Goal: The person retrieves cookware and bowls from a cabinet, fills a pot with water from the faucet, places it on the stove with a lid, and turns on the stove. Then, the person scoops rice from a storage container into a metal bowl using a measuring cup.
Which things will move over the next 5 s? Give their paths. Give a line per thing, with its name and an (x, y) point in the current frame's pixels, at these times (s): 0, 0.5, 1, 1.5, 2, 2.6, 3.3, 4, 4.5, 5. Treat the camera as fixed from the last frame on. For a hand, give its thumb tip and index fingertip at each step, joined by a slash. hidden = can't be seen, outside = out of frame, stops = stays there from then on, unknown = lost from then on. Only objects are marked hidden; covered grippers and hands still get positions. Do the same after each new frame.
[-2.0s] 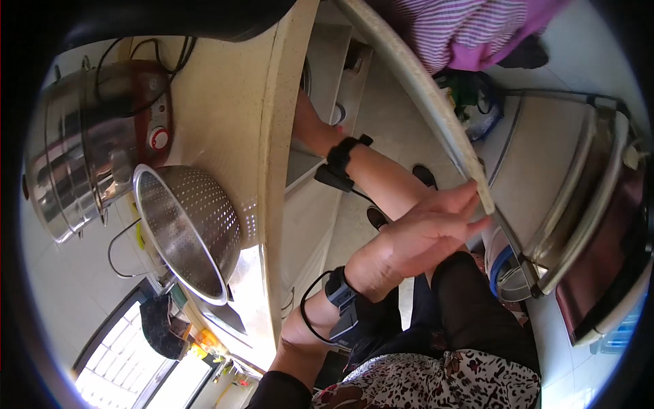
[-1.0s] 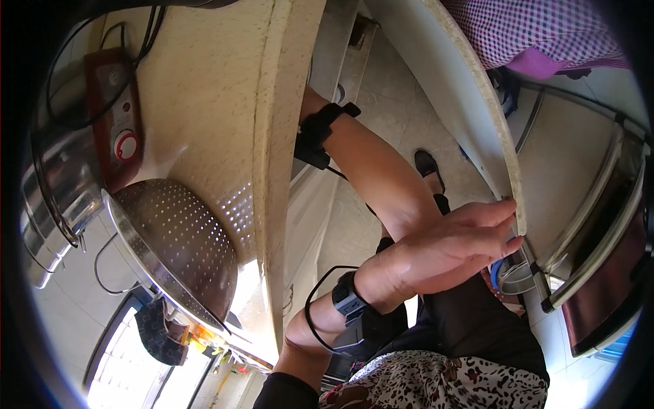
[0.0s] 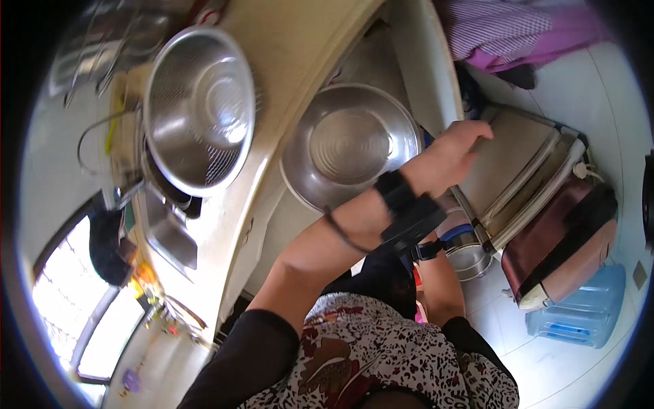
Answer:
cream cabinet door: (427, 72) (435, 67) (430, 61) (426, 60) (421, 58) (420, 43) (439, 77) (428, 73) (373, 59) (373, 59)
stainless steel bowl: (350, 148) (325, 219) (219, 259) (204, 250) stops
perforated steel colander: (200, 110) (200, 110) (200, 110) (200, 110) (204, 126) (379, 145) hidden hidden hidden hidden
left hand: (481, 152)/(487, 140) (486, 163)/(494, 134) (472, 163)/(491, 144) (470, 164)/(489, 147) (487, 158)/(487, 141) (482, 176)/(473, 167) (458, 153)/(450, 157) (420, 179)/(423, 164) (288, 301)/(299, 284) (225, 298)/(240, 287)
right hand: (397, 163)/(404, 148) (379, 265)/(374, 245) (240, 257)/(223, 231) (227, 232)/(244, 191) (260, 172)/(258, 179) (386, 212)/(387, 212) (316, 60)/(311, 64) (361, 184)/(359, 189) (394, 168)/(396, 156) (322, 222)/(323, 215)

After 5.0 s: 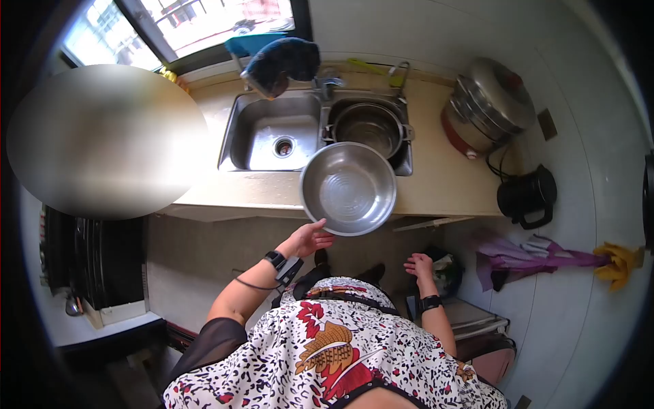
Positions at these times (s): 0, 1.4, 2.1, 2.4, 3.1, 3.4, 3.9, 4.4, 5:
stainless steel bowl: (347, 188) (183, 145) stops
left hand: (325, 220)/(331, 228) (183, 164)/(193, 165) (226, 153)/(235, 157) (236, 157)/(244, 162) (322, 144)/(319, 127) (311, 140)/(303, 130) (301, 158)/(292, 152) (290, 167)/(284, 164) (288, 169)/(285, 169)
right hand: (415, 255)/(412, 253) (297, 44)/(294, 52) (302, 103)/(309, 99) (343, 154)/(347, 153) (409, 137)/(416, 120) (411, 142)/(418, 133) (387, 156)/(386, 155) (369, 162)/(367, 163) (361, 183)/(362, 187)

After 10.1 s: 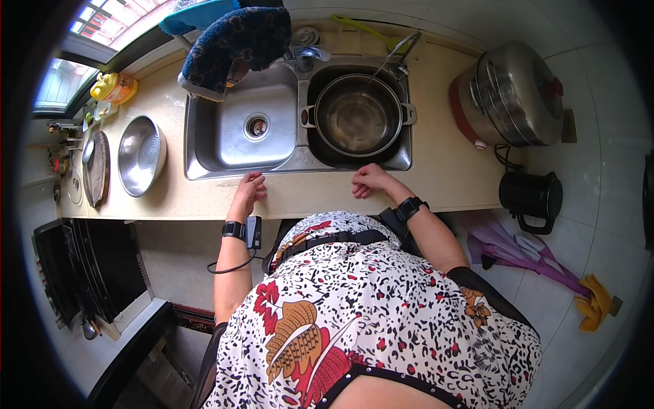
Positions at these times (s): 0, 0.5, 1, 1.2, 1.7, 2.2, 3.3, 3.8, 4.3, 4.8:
left hand: (263, 176)/(262, 174) (265, 176)/(261, 174) (295, 148)/(287, 116) (302, 147)/(297, 109) (308, 127)/(307, 106) (302, 120)/(305, 105) (295, 115)/(300, 93) (305, 121)/(307, 107) stops
right hand: (353, 180)/(354, 184) (354, 180)/(354, 185) (408, 135)/(414, 108) (407, 137)/(412, 105) (411, 125)/(409, 106) (408, 124)/(408, 107) (403, 123)/(406, 101) (409, 131)/(409, 110) (406, 134)/(406, 112) (404, 136)/(405, 108)

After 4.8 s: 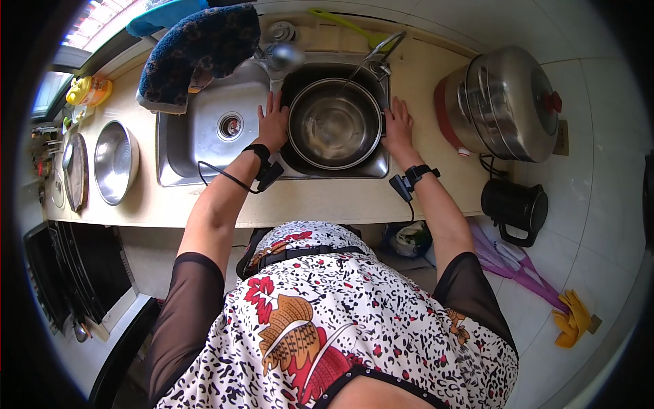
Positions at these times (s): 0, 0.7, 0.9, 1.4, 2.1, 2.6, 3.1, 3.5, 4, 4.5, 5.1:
left hand: (283, 123)/(285, 111) (269, 143)/(256, 105) (240, 159)/(213, 135) (231, 167)/(213, 156) unknown
right hand: (385, 137)/(387, 108) (391, 154)/(392, 164) (397, 162)/(394, 174) (398, 155)/(394, 166) (394, 152)/(391, 164) stops

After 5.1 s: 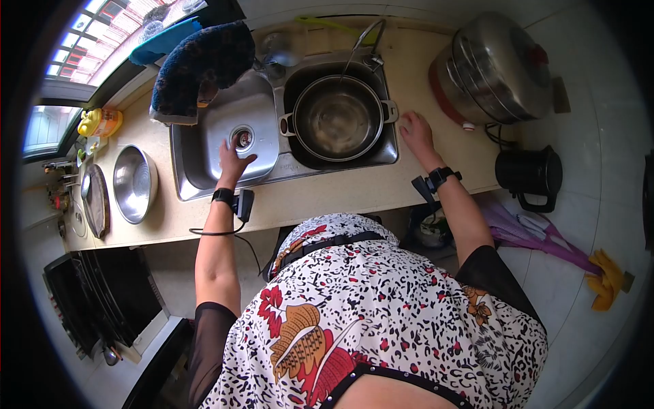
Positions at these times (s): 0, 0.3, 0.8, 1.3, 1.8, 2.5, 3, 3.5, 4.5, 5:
left hand: (255, 159)/(237, 135) (286, 148)/(281, 110) (294, 135)/(292, 116) (291, 131)/(291, 114) (292, 130)/(293, 109) (290, 130)/(293, 113) (292, 128)/(292, 111) (295, 129)/(289, 103) (288, 121)/(281, 107) (286, 120)/(281, 111)
right hand: (401, 129)/(404, 117) (390, 124)/(387, 98) (393, 130)/(389, 109) (391, 121)/(389, 104) (392, 122)/(391, 104) (397, 130)/(392, 104) (386, 81)/(384, 76) (377, 74)/(374, 72) (390, 81)/(387, 64) (396, 134)/(390, 107)

